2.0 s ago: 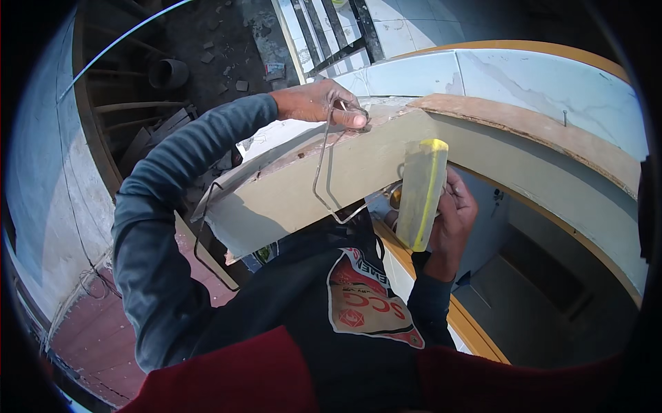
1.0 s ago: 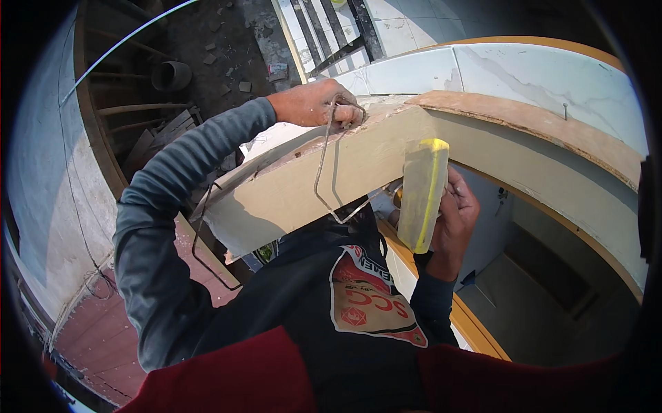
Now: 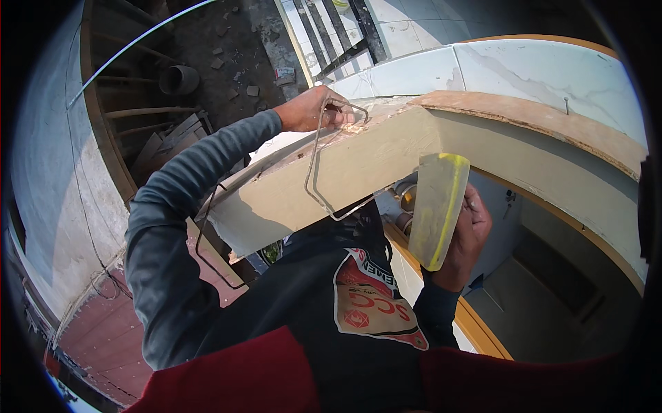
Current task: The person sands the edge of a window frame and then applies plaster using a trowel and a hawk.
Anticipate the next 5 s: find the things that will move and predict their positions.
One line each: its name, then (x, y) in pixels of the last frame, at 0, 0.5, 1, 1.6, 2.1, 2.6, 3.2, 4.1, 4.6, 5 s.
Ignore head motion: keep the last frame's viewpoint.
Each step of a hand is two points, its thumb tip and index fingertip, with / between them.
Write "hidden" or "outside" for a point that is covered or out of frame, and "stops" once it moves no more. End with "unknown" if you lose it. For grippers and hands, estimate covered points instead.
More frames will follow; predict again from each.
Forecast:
yellow plastering float with wooden handle: (440, 211) (438, 211) (426, 196) (364, 141) (333, 167) (399, 176) (392, 141) (361, 153) (436, 172) hidden
left hand: (345, 121)/(349, 117) (348, 128)/(346, 121) (313, 95)/(343, 82) (307, 95)/(340, 94) (296, 111)/(311, 105) (332, 114)/(351, 104) (253, 89)/(267, 68) (220, 131)/(231, 101) (291, 126)/(309, 90) (332, 127)/(360, 96)
right hand: (453, 204)/(450, 175) (454, 203)/(449, 176) (438, 188)/(441, 165) (370, 146)/(378, 126) (349, 169)/(350, 145) (408, 173)/(418, 151) (389, 146)/(398, 126) (365, 163)/(370, 142) (438, 181)/(458, 162) unknown

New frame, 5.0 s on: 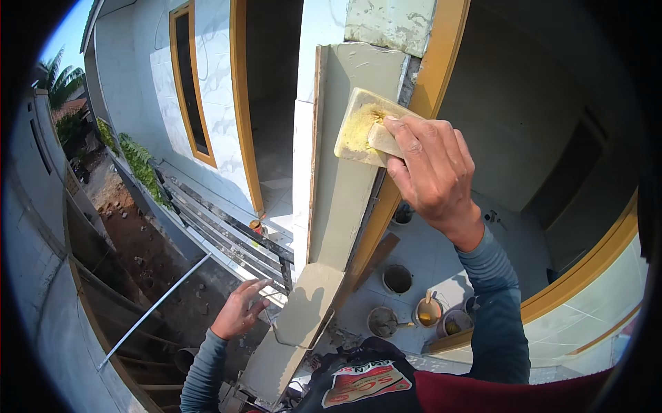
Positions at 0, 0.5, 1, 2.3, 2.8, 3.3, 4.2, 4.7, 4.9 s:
yellow plastering float with wooden handle: (376, 131) (356, 131) (343, 246) (494, 198) (500, 222) (493, 234) (455, 301) (448, 311) (444, 309)
left hand: (271, 303)/(272, 282) (274, 304)/(276, 286) (279, 302)/(282, 284) (363, 14)/outside (381, 29)/(355, 7) (325, 16)/(310, 1) (351, 152)/(370, 122) (329, 245)/(329, 224) (329, 240)/(302, 218)
right hand: (399, 157)/(395, 122) (375, 144)/(361, 126) (353, 251)/(344, 236) (502, 208)/(511, 190) (505, 226)/(509, 212) (496, 235)/(498, 224) (457, 296)/(455, 290) (451, 305)/(448, 300) (447, 303)/(444, 298)

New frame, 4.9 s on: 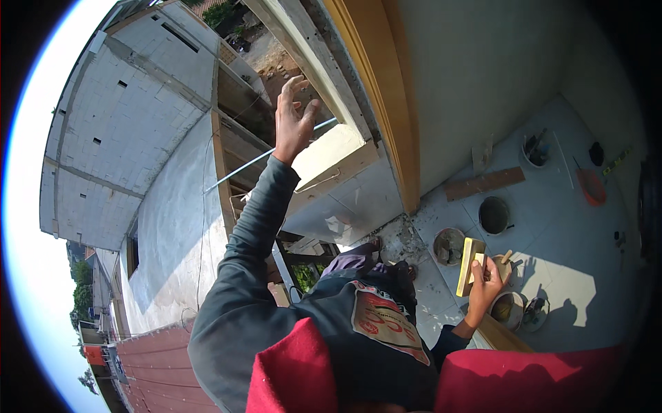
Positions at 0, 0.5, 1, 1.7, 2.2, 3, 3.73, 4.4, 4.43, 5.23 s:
yellow plastering float with wooden handle: (471, 266) (461, 224) outside outside outside outside outside (358, 113) (359, 120) (312, 6)
left hand: (319, 100)/(302, 77) (355, 109)/(322, 85) (340, 136)/(310, 106) (309, 181)/(289, 151) (322, 187)/(315, 158) (313, 184)/(305, 160) (307, 185)/(298, 164) (305, 188)/(297, 166) (303, 188)/(294, 166) (295, 49)/(323, 36)
right hand: (478, 262)/(483, 255) (464, 220)/(472, 207) outside outside outside outside outside (360, 119)/(355, 106) (360, 126)/(355, 114) (331, 19)/(306, 6)

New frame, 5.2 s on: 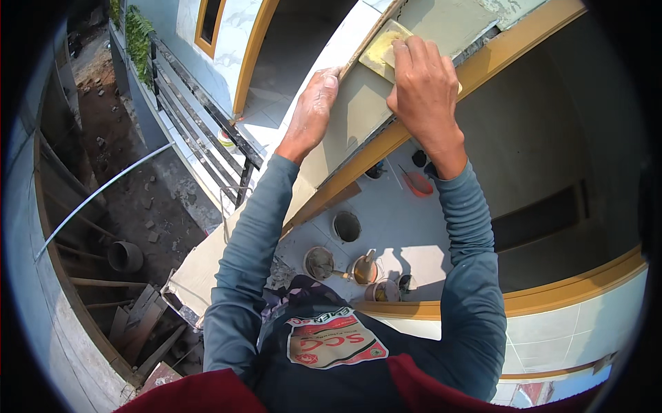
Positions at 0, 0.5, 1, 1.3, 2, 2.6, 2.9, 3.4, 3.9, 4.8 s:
yellow plastering float with wooden handle: (395, 57) (380, 129) (422, 22) (334, 151) (388, 220) (376, 220) (379, 224) (378, 222) (381, 217) (385, 229)
left hand: (332, 76)/(341, 72) (353, 34)/(358, 34) (361, 35)/(369, 34) (360, 46)/(360, 34) (394, 66)/(367, 37) (392, 58)/(371, 27) (389, 57)/(364, 26) (375, 71)/(355, 45) (398, 78)/(375, 52) (408, 93)/(384, 57)
right hand: (400, 80)/(397, 55) (393, 151)/(393, 125) (428, 65)/(427, 46) (337, 161)/(334, 144) (391, 230)/(397, 215) (383, 227)/(386, 212) (384, 230)/(387, 217) (382, 226)/(385, 213) (385, 220)/(388, 208) (386, 230)/(388, 216)

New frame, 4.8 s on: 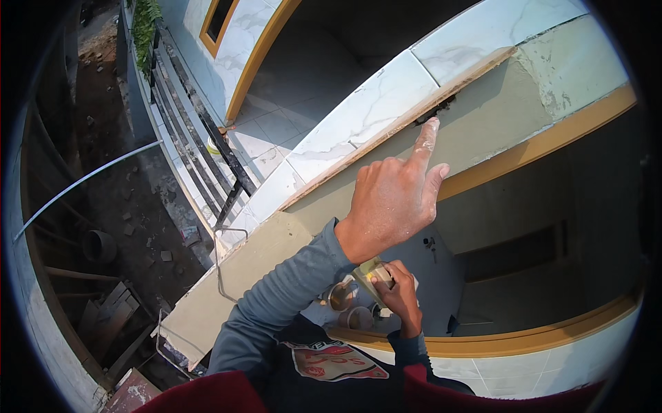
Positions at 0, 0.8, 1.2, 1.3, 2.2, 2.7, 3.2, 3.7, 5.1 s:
yellow plastering float with wooden handle: (374, 279) (369, 278) (365, 272) (362, 275) (310, 272) (321, 277) (325, 276) (333, 280) (329, 282)
left hand: (435, 172)/(417, 122) (405, 134)/(415, 91) (408, 130)/(409, 70) (409, 134)/(411, 75) (279, 200)/(282, 193) (268, 214)/(271, 209) (392, 111)/(395, 103) (375, 111)/(391, 97) (346, 140)/(389, 100)
right hand: (375, 280)/(379, 266) (373, 280)/(377, 266) (369, 277)/(373, 265) (367, 278)/(370, 265) (318, 279)/(321, 262) (327, 281)/(331, 267) (329, 279)/(334, 266) (336, 282)/(341, 268) (332, 283)/(338, 271)

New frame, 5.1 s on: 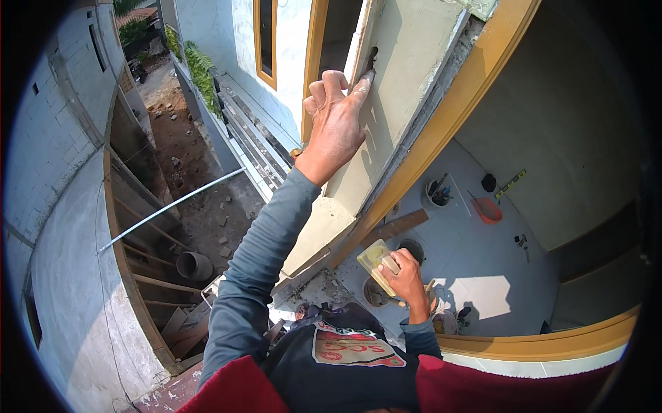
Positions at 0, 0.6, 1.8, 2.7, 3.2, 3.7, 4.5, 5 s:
yellow plastering float with wooden handle: (380, 265) (380, 267) (386, 265) (402, 265) (391, 251) (297, 250) (284, 241) (302, 245)
left hand: (348, 122)/(366, 78) (362, 108)/(372, 65) (368, 117)/(375, 69) (395, 126)/(388, 79) (381, 95)/(370, 58) (308, 134)/(305, 134) (280, 252)/(282, 249) (357, 284)/(356, 284)
right hand: (382, 266)/(389, 255) (382, 268)/(390, 256) (389, 267)/(395, 257) (404, 266)/(410, 253) (396, 258)/(400, 240) (318, 253)/(308, 237) (290, 256)/(284, 236) (369, 296)/(375, 287)

